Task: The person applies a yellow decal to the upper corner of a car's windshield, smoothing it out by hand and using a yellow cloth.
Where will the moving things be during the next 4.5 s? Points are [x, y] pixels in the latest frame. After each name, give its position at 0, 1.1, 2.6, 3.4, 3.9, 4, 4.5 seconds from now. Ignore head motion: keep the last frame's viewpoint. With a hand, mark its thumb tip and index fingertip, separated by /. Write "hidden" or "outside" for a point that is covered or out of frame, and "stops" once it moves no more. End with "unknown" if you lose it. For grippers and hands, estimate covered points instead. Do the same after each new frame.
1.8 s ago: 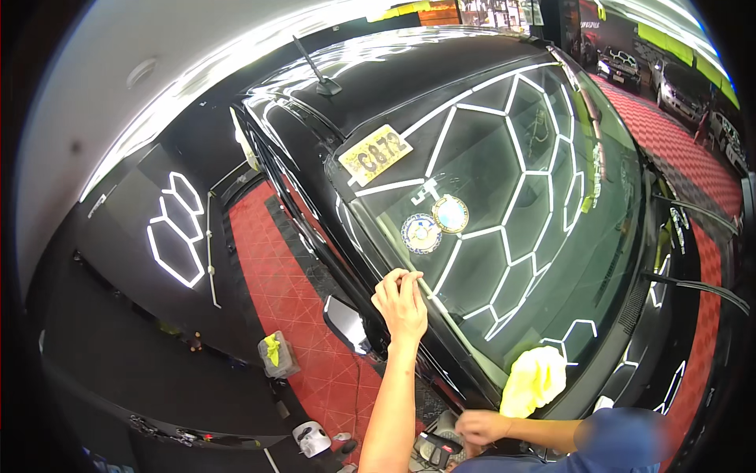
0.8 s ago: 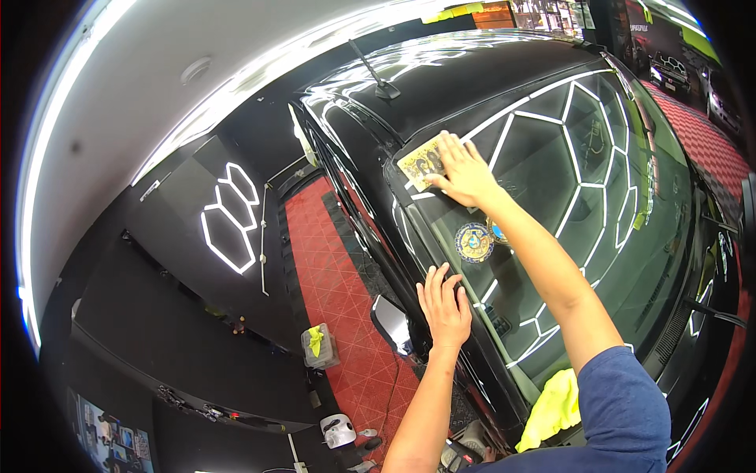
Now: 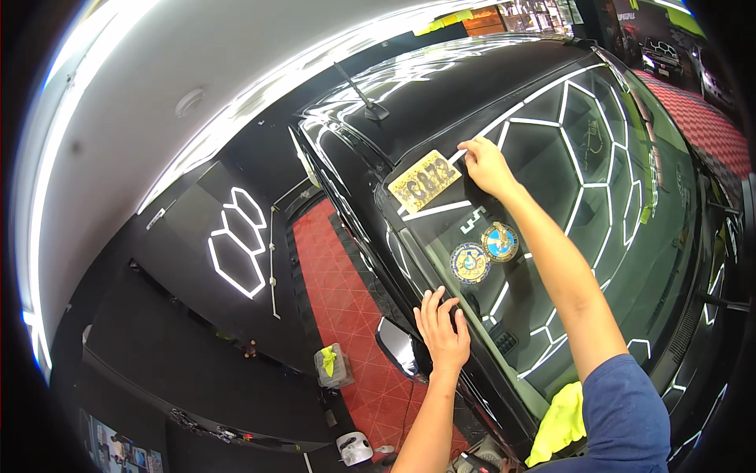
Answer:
right hand: [465, 156]/[457, 149] [434, 158]/[438, 152] [445, 159]/[439, 147] [441, 162]/[436, 153] [438, 161]/[435, 153] [439, 160]/[435, 152] [443, 155]/[435, 148]

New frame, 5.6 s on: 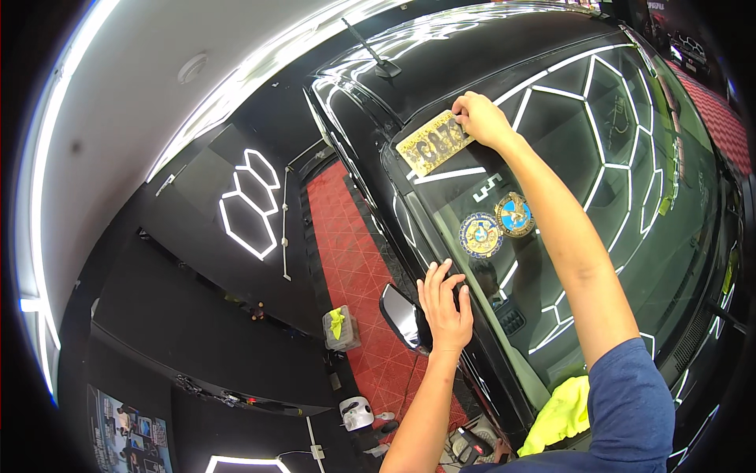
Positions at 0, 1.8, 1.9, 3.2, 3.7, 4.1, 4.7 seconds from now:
right hand: [460, 117]/[456, 113] [453, 111]/[450, 107] [453, 112]/[450, 107] [424, 162]/[425, 158] [428, 155]/[430, 155] [430, 157]/[431, 156] [431, 161]/[427, 160]

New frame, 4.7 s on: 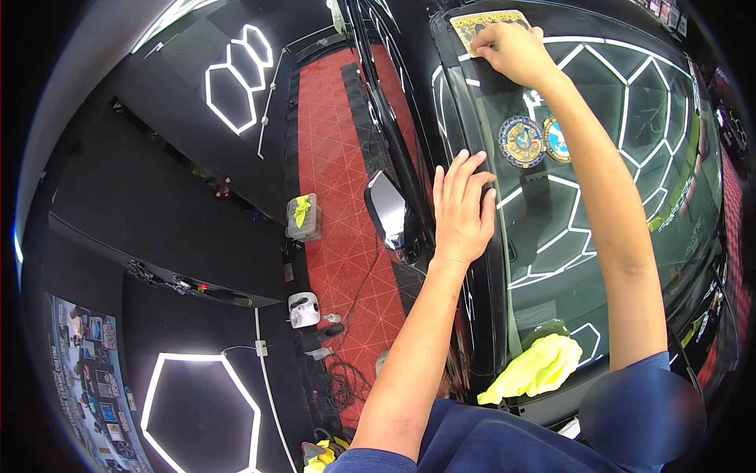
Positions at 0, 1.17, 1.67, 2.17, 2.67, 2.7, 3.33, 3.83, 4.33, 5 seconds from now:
right hand: [481, 52]/[476, 50] [476, 56]/[480, 53] [475, 52]/[474, 48] [479, 52]/[481, 49] [412, 125]/[424, 123] [410, 125]/[424, 122] [403, 134]/[407, 128] [401, 136]/[407, 133] [401, 135]/[411, 135] unknown

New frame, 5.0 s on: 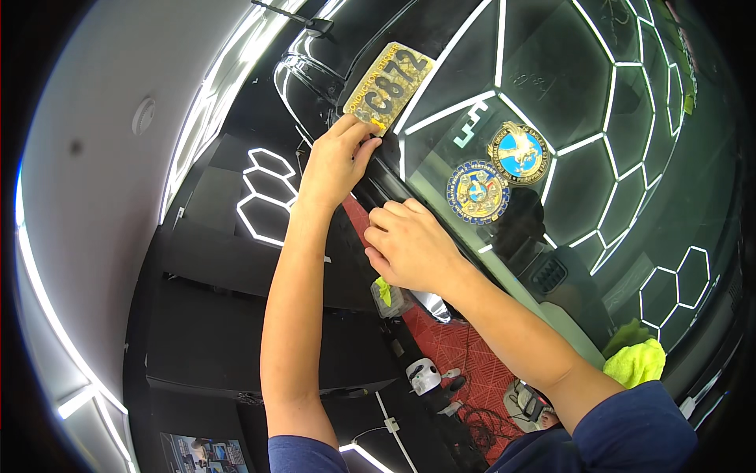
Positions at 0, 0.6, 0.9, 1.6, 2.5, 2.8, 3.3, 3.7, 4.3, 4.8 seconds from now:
left hand: [377, 142]/[375, 131] [362, 124]/[361, 121] [344, 349]/[343, 352] outside outside outside outside outside [375, 315]/[364, 298] [362, 128]/[344, 116]

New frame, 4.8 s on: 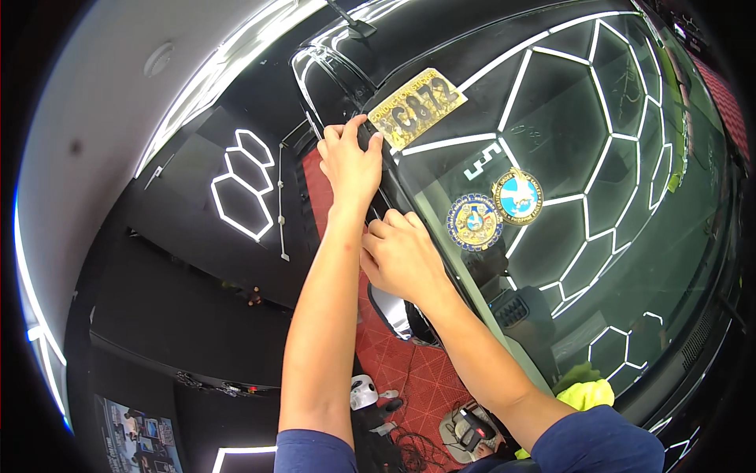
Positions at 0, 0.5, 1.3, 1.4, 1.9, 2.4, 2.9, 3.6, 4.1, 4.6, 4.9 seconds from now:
left hand: [377, 137]/[363, 121] [375, 134]/[365, 120] [374, 134]/[364, 118] [378, 133]/[366, 116] [374, 132]/[363, 116] [381, 153]/[377, 133] [393, 145]/[389, 143] [390, 143]/[387, 144] [386, 145]/[387, 144] stops

